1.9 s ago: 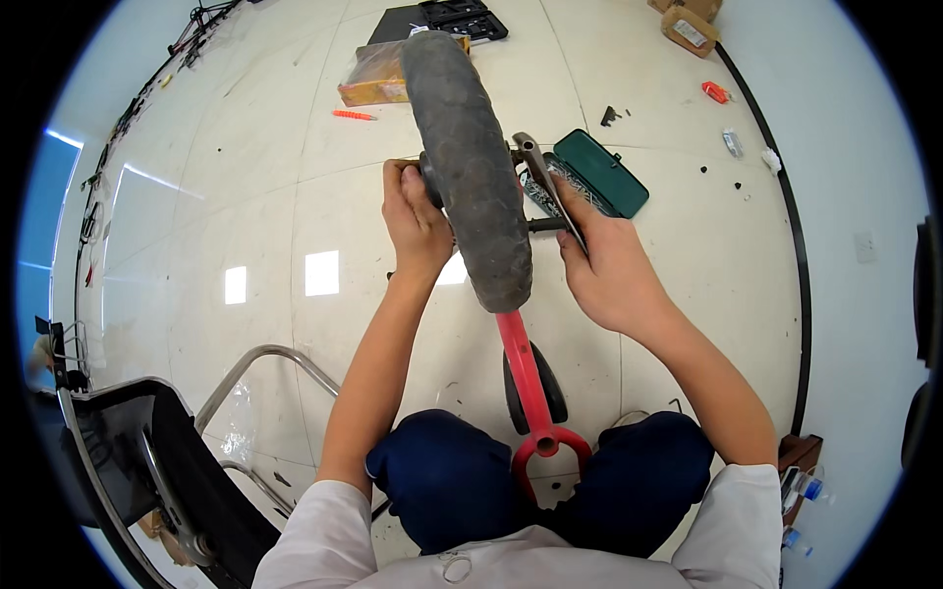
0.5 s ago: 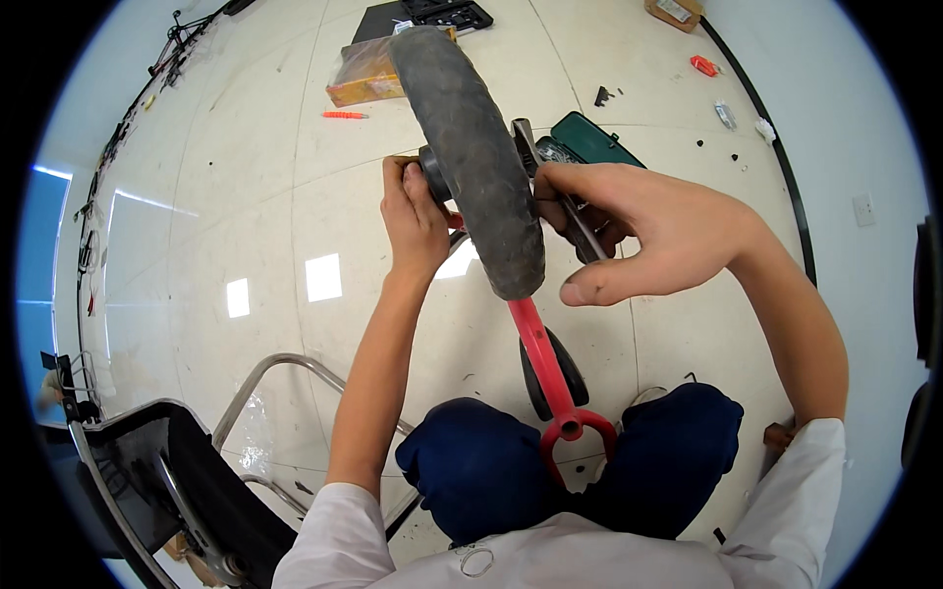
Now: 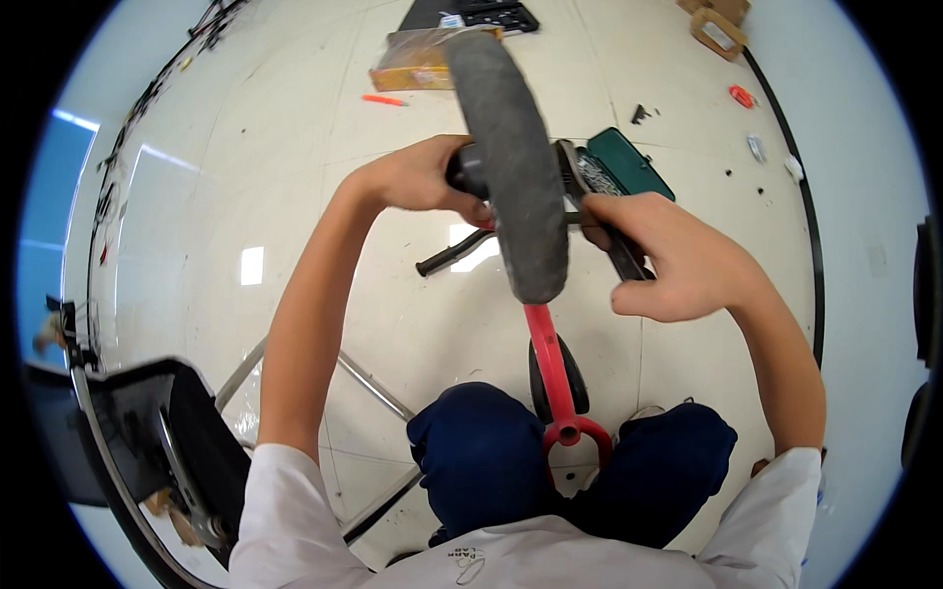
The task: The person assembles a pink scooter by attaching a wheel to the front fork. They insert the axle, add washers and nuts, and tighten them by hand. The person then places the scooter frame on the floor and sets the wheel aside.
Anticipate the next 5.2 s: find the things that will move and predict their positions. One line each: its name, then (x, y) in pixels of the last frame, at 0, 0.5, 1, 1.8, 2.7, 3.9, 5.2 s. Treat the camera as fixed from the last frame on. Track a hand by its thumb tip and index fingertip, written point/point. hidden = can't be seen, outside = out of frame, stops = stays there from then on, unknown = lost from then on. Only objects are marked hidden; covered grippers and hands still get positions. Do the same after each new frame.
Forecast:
black wheel with axle: (508, 166) (518, 166) (506, 168) (515, 168) (493, 170) (483, 172) (455, 178)
pink scooter frame: (544, 339) (535, 341) (536, 342) (537, 340) (535, 344) (536, 342) (567, 330)
adjustable wrench: (597, 211) (602, 229) (588, 217) (584, 167) (534, 105) (571, 160) (657, 369)
left hand: (478, 216)/(494, 176) (435, 166)/(450, 199) (434, 174)/(448, 194) (463, 208)/(479, 171) (443, 200)/(436, 202) (441, 209)/(445, 187) (438, 128)/(423, 38)
right hand: (612, 290)/(612, 249) (630, 291)/(627, 246) (605, 288)/(607, 242) (585, 219)/(594, 188) (494, 12)/(550, 91) (570, 116)/(584, 144) (596, 387)/(596, 383)

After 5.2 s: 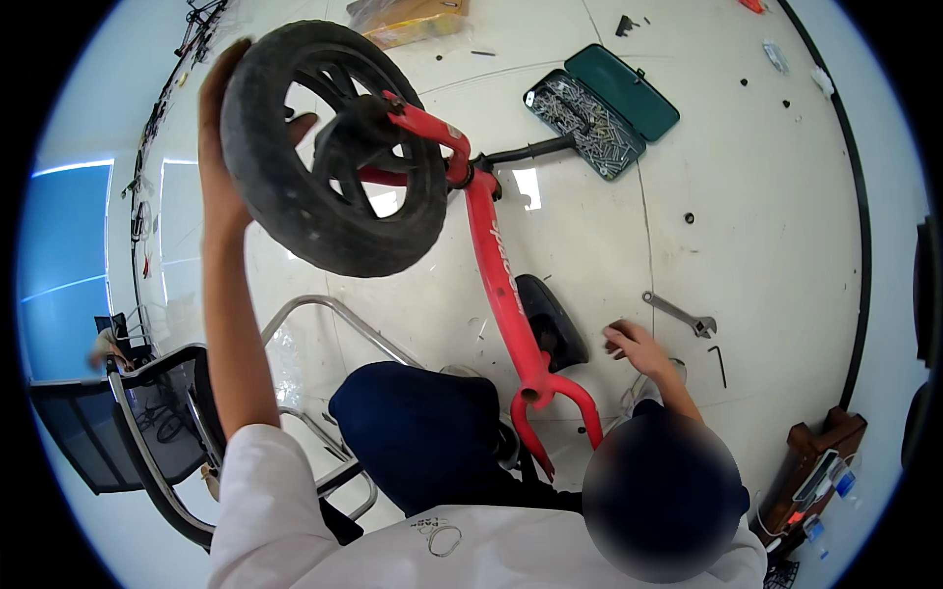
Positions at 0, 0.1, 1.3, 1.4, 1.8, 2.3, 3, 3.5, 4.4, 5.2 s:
black wheel with axle: (336, 147) (325, 155) (313, 162) (307, 164) (318, 161) (333, 151) (339, 138) (339, 136) (335, 136) (348, 132)
left hand: (308, 109)/(255, 46) (285, 167)/(254, 140) (302, 159)/(266, 163) (288, 161)/(262, 166) (324, 160)/(284, 164) (327, 187)/(310, 155) (350, 183)/(345, 156) (353, 175)/(341, 142) (347, 171)/(338, 132) (359, 179)/(359, 142)
right hand: (602, 334)/(608, 328) (576, 342)/(578, 332) (546, 324)/(554, 308) (547, 326)/(554, 310) (604, 283)/(602, 281) (500, 122)/(527, 155) (389, 80)/(415, 100) (387, 81)/(407, 96) (395, 92)/(401, 88) (399, 74)/(422, 100)

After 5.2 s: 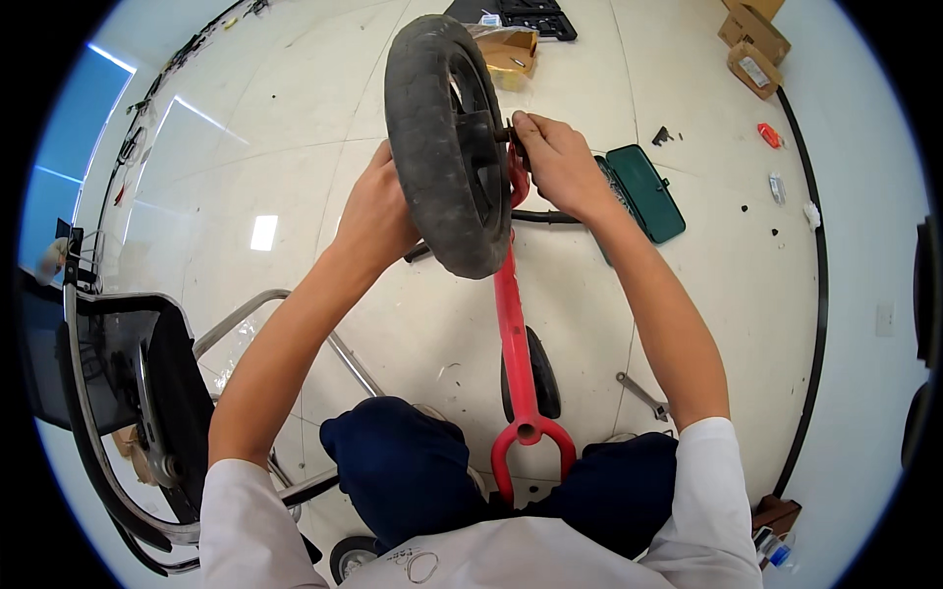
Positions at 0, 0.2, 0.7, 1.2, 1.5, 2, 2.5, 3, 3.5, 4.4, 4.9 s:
black wheel with axle: (448, 146) (446, 145) (445, 149) (454, 144) (471, 141) (498, 137) (510, 135) (515, 135) (520, 107) (516, 117) (490, 135)
left hand: (440, 194)/(459, 161) (437, 197)/(458, 160) (437, 198)/(460, 160) (421, 177)/(427, 149) (411, 152)/(426, 162) (420, 155)/(428, 148) (427, 153)/(434, 153) (427, 155)/(433, 145) (427, 138)/(433, 134) (426, 142)/(428, 140) (416, 148)/(424, 146)
right hand: (519, 118)/(519, 147) (512, 115)/(515, 145) (514, 125)/(514, 140) (519, 121)/(526, 143) (526, 122)/(530, 145) (541, 122)/(537, 129) (549, 118)/(548, 120) (554, 135)/(556, 117) (563, 117)/(567, 104) (554, 125)/(556, 105) (541, 124)/(535, 117)

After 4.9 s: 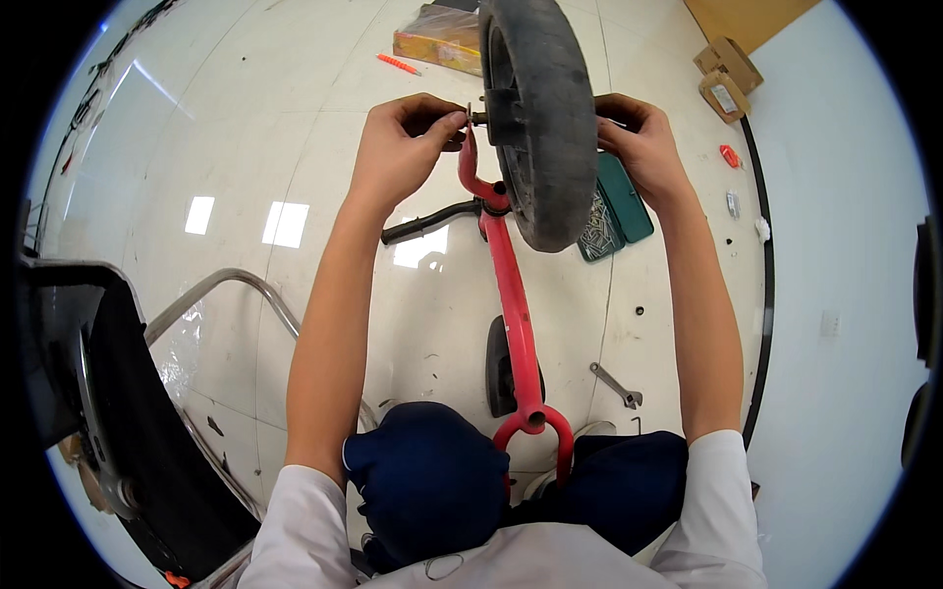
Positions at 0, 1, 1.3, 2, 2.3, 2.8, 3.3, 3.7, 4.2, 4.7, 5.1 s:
black wheel with axle: (538, 118) (527, 107) (525, 108) (527, 109) (516, 109) (516, 114) (508, 113) (504, 110) (501, 110) (497, 107) (535, 118)
left hand: (460, 115)/(463, 115) (457, 104)/(453, 94) (457, 94)/(453, 83) (452, 95)/(450, 84) (448, 98)/(448, 88) (443, 110)/(442, 95) (443, 110)/(441, 95) (452, 102)/(445, 95) (451, 103)/(444, 97) (447, 103)/(441, 99) (439, 105)/(446, 102)
right hand: (590, 118)/(579, 111) (586, 110)/(577, 101) (592, 106)/(581, 97) (573, 114)/(568, 100) (570, 119)/(564, 105) (567, 125)/(560, 111) (563, 127)/(555, 112) (562, 119)/(558, 110) (565, 122)/(551, 106) (561, 125)/(554, 108) (569, 122)/(561, 116)

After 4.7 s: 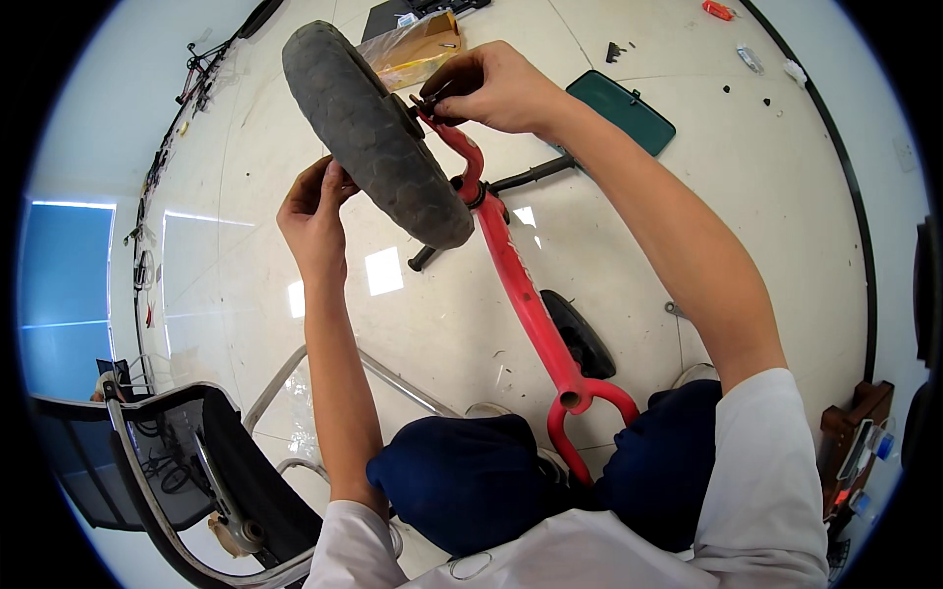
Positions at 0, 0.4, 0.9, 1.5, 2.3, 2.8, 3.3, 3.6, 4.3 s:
black wheel with axle: (377, 134) (407, 121) (418, 110) (432, 100) (407, 108) (400, 120) (391, 123) (390, 122) (385, 128)
left hand: (333, 164)/(338, 158) (330, 170)/(341, 158) (350, 157)/(357, 153) (364, 153)/(360, 145) (341, 157)/(335, 139) (338, 173)/(340, 160) (333, 167)/(338, 160) stops
right hand: (440, 106)/(432, 93) (430, 104)/(436, 97) (445, 91)/(454, 86) (473, 86)/(478, 79) (441, 88)/(440, 78) (432, 101)/(424, 92) (424, 99)/(417, 91) (420, 99)/(416, 89) (414, 104)/(407, 90)

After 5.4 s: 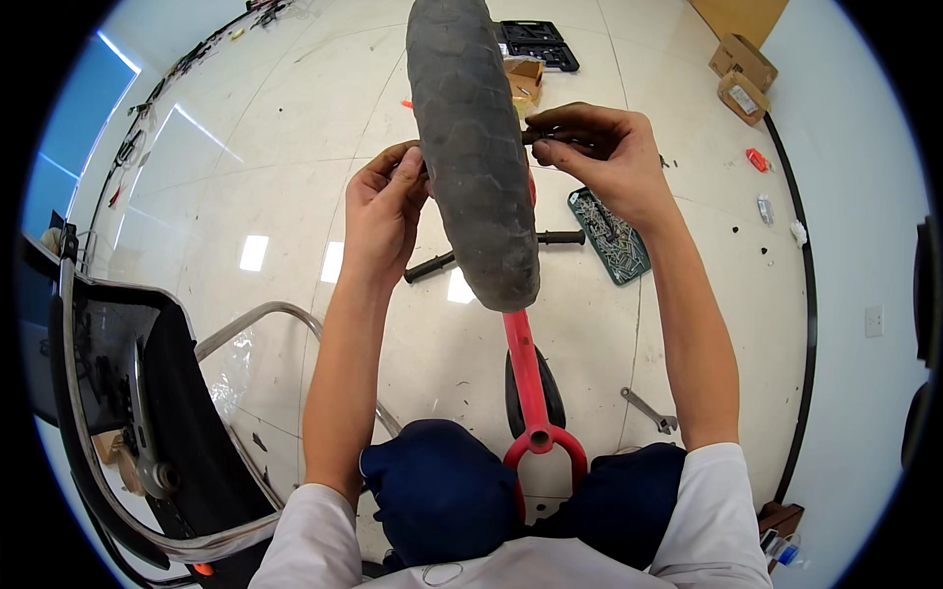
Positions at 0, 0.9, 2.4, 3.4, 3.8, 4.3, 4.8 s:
black wheel with axle: (473, 152) (498, 147) (506, 142) (496, 154) (476, 155) (472, 157) (469, 157)
left hand: (416, 152)/(433, 149) (431, 154)/(434, 154) (420, 154)/(428, 155) (429, 168)/(433, 161) (424, 168)/(429, 162) (423, 169)/(426, 163) (401, 143)/(403, 135)
right hand: (543, 148)/(535, 119) (532, 146)/(528, 133) (543, 138)/(537, 128) (542, 144)/(535, 135) (536, 145)/(529, 134) (532, 149)/(523, 135) (518, 147)/(525, 139)

